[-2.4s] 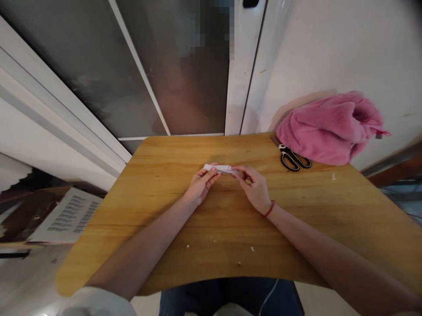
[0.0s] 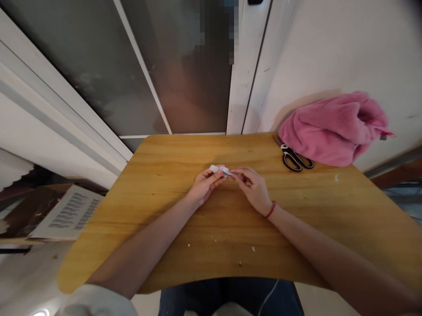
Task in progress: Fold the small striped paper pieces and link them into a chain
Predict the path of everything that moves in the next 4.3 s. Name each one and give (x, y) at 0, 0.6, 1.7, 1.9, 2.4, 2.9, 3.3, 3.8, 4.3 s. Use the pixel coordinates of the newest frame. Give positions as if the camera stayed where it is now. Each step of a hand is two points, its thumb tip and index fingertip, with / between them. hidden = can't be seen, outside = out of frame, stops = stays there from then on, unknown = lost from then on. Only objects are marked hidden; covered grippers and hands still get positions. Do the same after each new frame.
small folded striped paper piece: (229, 173) (232, 174) hidden hidden (231, 175) (231, 175) (230, 173) (234, 173) (237, 167)
left hand: (221, 171)/(223, 166) (226, 175)/(228, 169) (227, 178)/(229, 174) (227, 176)/(229, 172) (224, 173)/(227, 167) (225, 174)/(227, 168) (219, 170)/(222, 165) (221, 171)/(223, 166) (214, 166)/(216, 163)
right hand: (235, 177)/(230, 172) (233, 179)/(231, 171) (236, 177)/(231, 173) (235, 178)/(226, 174) (230, 179)/(231, 171) (231, 179)/(231, 175) (233, 177)/(233, 174) (233, 177)/(232, 171) (243, 172)/(241, 167)

